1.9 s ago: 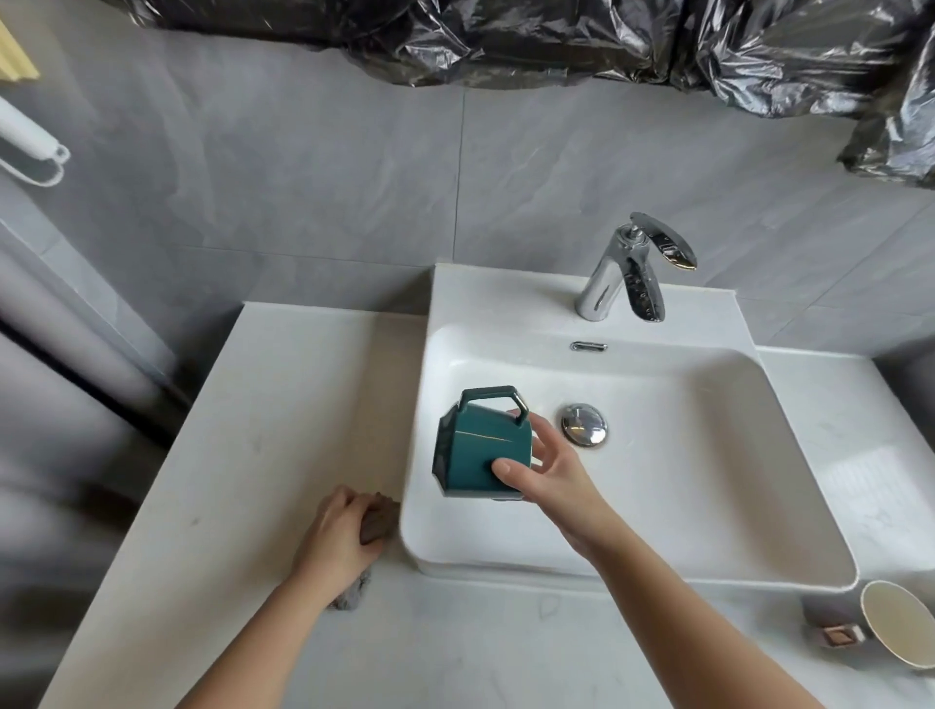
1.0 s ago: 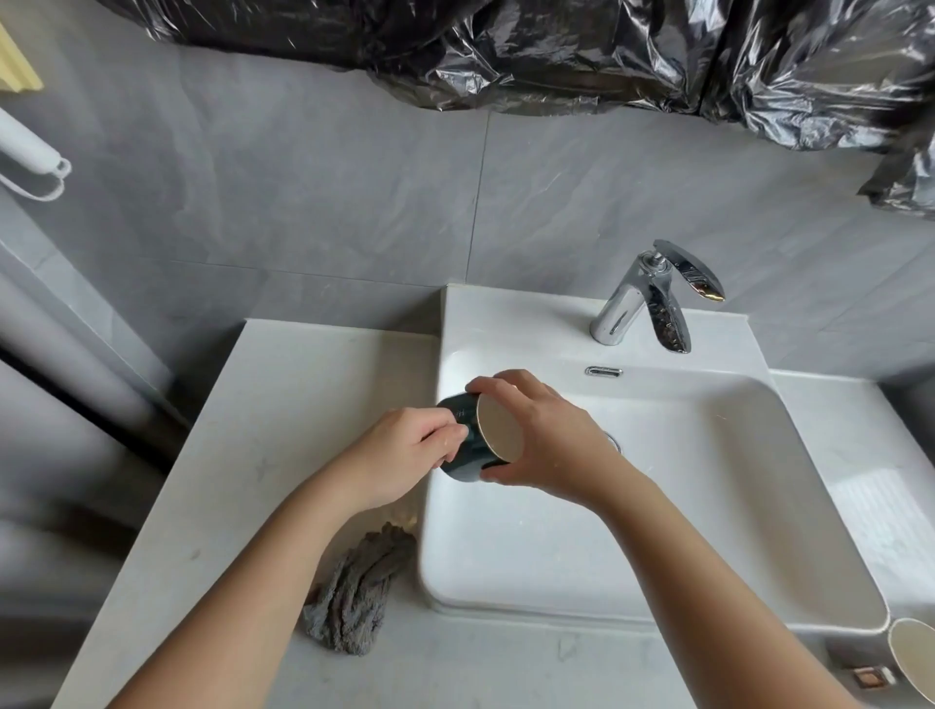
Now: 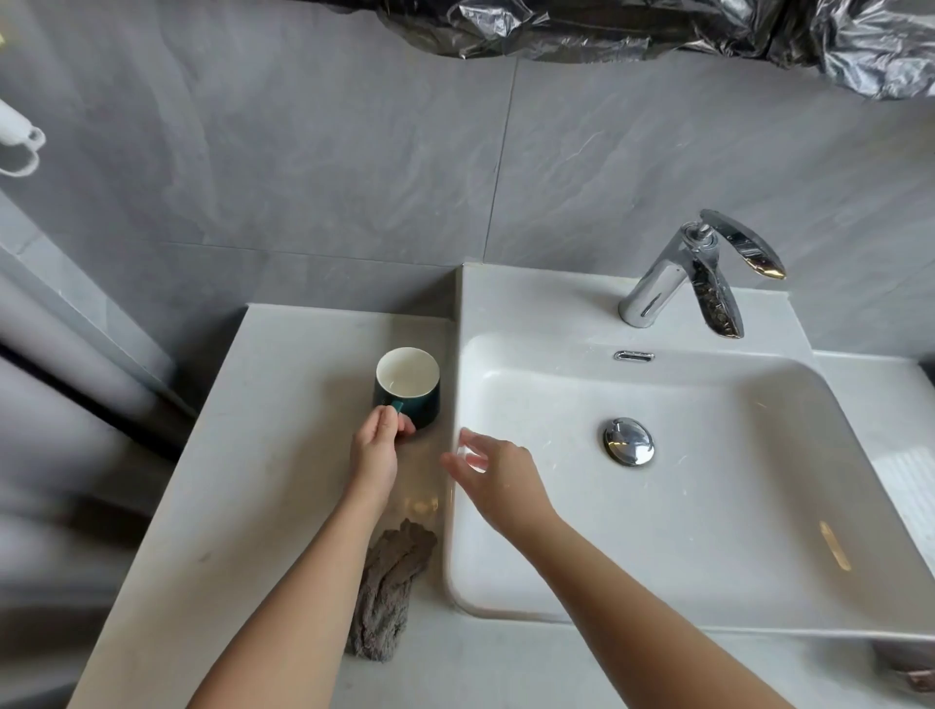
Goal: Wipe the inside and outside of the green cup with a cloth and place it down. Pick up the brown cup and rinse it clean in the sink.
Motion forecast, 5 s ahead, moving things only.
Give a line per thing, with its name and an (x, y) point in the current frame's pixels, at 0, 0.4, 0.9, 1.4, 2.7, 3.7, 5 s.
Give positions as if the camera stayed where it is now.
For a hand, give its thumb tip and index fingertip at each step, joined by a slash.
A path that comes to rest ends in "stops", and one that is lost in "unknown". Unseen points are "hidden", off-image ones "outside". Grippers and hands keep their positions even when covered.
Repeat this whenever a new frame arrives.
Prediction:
brown cup: (909, 661) (909, 661) (909, 661) (909, 661) (906, 599) (719, 505) (683, 425)
left hand: (390, 412)/(404, 433) (390, 413)/(404, 433) (385, 413)/(374, 407) (666, 539)/(670, 538) (778, 563)/(776, 580) (774, 504)/(737, 453) (677, 425)/(678, 390)
right hand: (447, 451)/(458, 432) (450, 449)/(459, 439) (453, 455)/(464, 429) (788, 561)/(771, 542) outside (772, 517)/(727, 431) (722, 460)/(739, 384)

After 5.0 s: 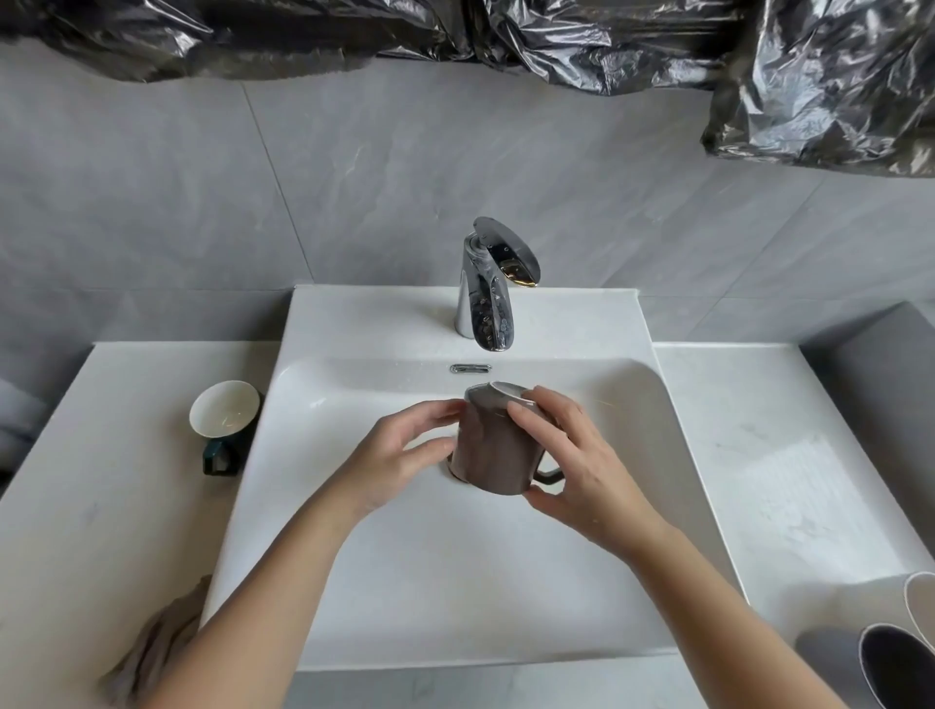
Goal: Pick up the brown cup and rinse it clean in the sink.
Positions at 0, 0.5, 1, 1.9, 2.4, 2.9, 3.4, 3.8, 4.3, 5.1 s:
brown cup: (498, 440) (518, 457) (507, 400) (501, 404) (490, 421) (498, 429) (496, 419) (490, 428) (490, 425) (492, 435)
chrome faucet handle: (507, 250) (507, 250) (509, 249) (503, 230) stops
left hand: (455, 446)/(468, 408) (460, 441)/(472, 415) (526, 286)/(520, 251) (474, 440)/(501, 430) (456, 472)/(459, 474) (469, 471)/(474, 467) (465, 469)/(486, 466) (448, 445)/(477, 445) (429, 458)/(460, 467) (463, 490)/(464, 483)
right hand: (525, 475)/(512, 399) (514, 504)/(553, 402) (513, 411)/(513, 399) (508, 427)/(531, 385) (505, 431)/(512, 392) (509, 420)/(525, 394) (506, 417)/(521, 389) (498, 426)/(511, 391) (499, 431)/(513, 399) (504, 427)/(507, 401)

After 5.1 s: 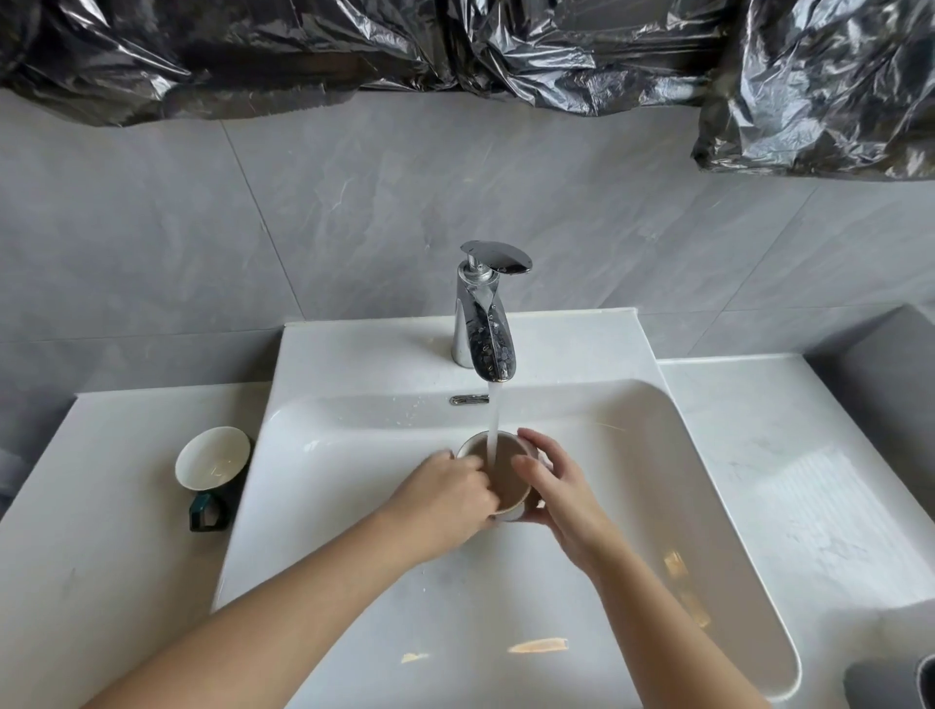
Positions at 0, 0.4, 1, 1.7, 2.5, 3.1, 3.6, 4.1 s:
left hand: (471, 531)/(472, 524) (512, 525)/(511, 490) (473, 529)/(501, 512) (502, 515)/(510, 499) (441, 520)/(467, 510) (451, 490)/(481, 488) (477, 478)/(506, 454) (462, 505)/(485, 491)
right hand: (511, 461)/(512, 432) (504, 457)/(507, 430) (505, 470)/(514, 424) (521, 463)/(534, 425) (503, 476)/(519, 428) (512, 462)/(511, 425) (503, 475)/(513, 431) (513, 468)/(520, 427)

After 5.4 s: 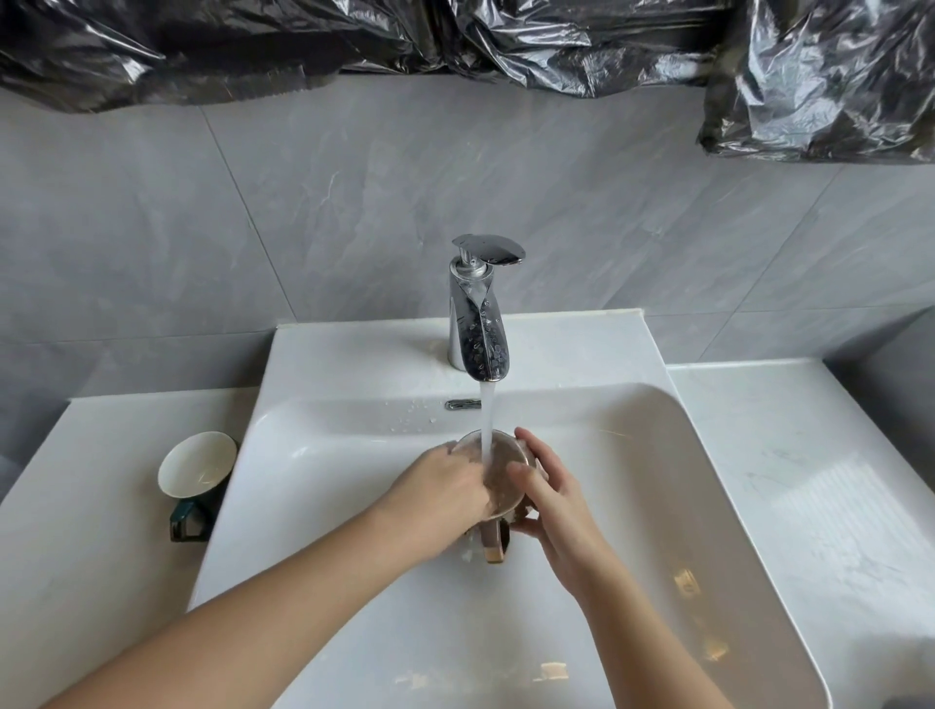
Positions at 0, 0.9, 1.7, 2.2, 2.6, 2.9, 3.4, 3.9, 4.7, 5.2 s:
brown cup: (492, 475) (491, 449) (489, 484) (483, 474) (476, 470) (492, 458) (487, 457) (489, 450) (472, 463) (462, 467)
left hand: (446, 503)/(470, 501) (486, 546)/(494, 518) (506, 540)/(500, 486) (504, 516)/(516, 493) (480, 484)/(478, 451) (479, 451)/(493, 437) (474, 433)/(496, 431) (462, 413)/(497, 420) (432, 418)/(469, 431) (423, 430)/(460, 442)
right hand: (504, 471)/(507, 431) (505, 470)/(535, 426) (506, 457)/(495, 437) (495, 445)/(479, 435) (487, 430)/(477, 436) (511, 426)/(491, 404) (499, 423)/(484, 402) (496, 438)/(499, 394) (509, 422)/(483, 400) (484, 427)/(470, 407)

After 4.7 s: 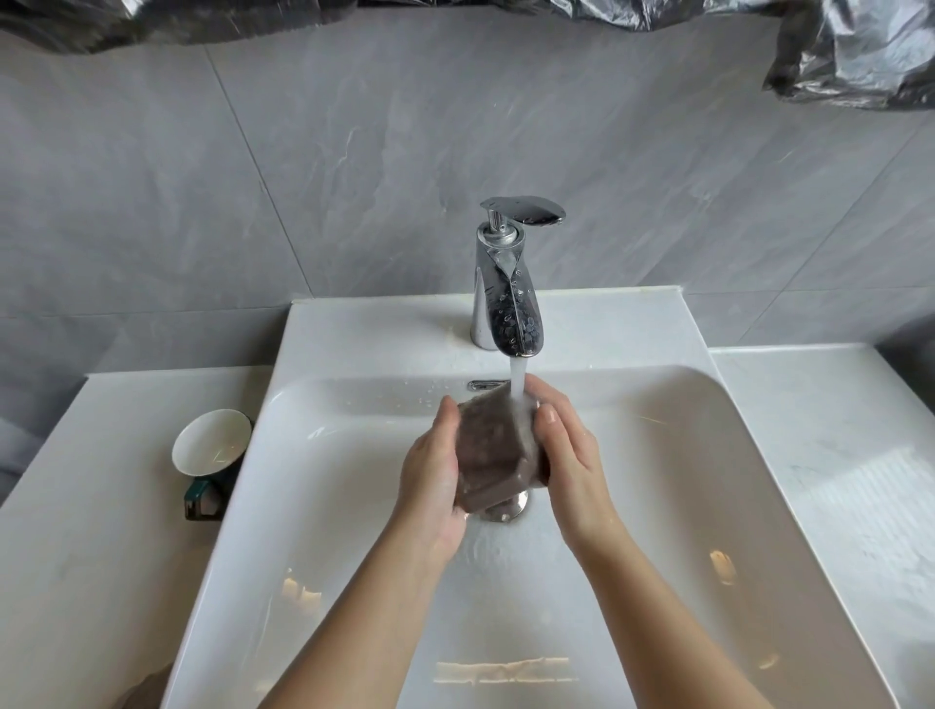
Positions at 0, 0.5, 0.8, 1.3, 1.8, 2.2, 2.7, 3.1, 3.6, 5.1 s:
brown cup: (498, 447) (488, 450) (487, 443) (519, 425) (508, 435) (525, 432) (499, 429) (498, 439) (509, 436) (511, 458)
left hand: (455, 399)/(495, 413) (445, 411)/(486, 425) (435, 414)/(477, 419) (504, 406)/(541, 408) (473, 398)/(505, 406) (485, 399)/(475, 383) (469, 408)/(501, 382) (488, 398)/(509, 389) (450, 381)/(489, 390) (435, 378)/(461, 332)
right hand: (540, 403)/(510, 380) (513, 408)/(496, 387) (508, 422)/(494, 388) (566, 389)/(514, 387) (517, 410)/(512, 390) (557, 400)/(526, 397) (534, 427)/(528, 427) (543, 451)/(565, 474) (520, 458)/(573, 486) (528, 477)/(563, 497)

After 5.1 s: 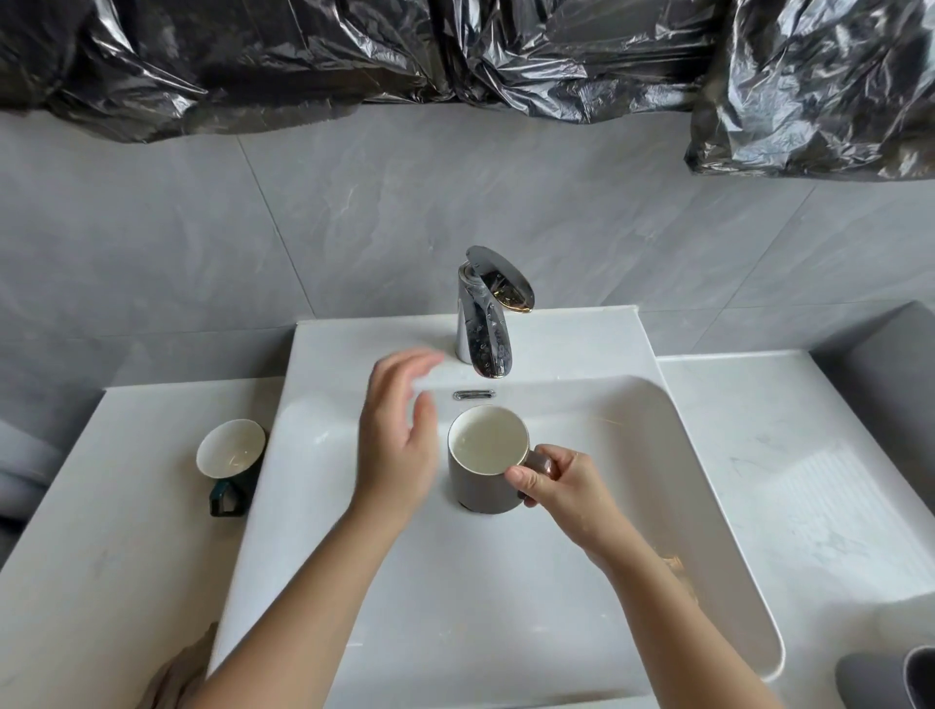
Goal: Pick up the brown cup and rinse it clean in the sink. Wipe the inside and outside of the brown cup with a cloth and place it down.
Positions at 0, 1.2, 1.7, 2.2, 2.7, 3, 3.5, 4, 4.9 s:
brown cup: (488, 458) (417, 577) (433, 545) (400, 593) (411, 580) (437, 565) (476, 535) (486, 527) (480, 508)
gray-brown cloth: (177, 672) (177, 672) (177, 672) (236, 631) (229, 526) (439, 521) (456, 511) (481, 521) (478, 526)
left hand: (425, 395)/(446, 358) (423, 513)/(419, 573) (385, 533)/(392, 503) (233, 697)/(216, 648) (165, 603)/(152, 549) (398, 580)/(407, 532) (416, 555)/(432, 523) (459, 589)/(483, 523) (455, 590)/(484, 558)
right hand: (501, 472)/(530, 489) (467, 542)/(468, 559) (449, 557)/(453, 558) (415, 619)/(479, 637) (427, 619)/(490, 620) (441, 600)/(494, 600) (482, 574)/(539, 569) (498, 572)/(535, 565) (490, 554)/(517, 544)

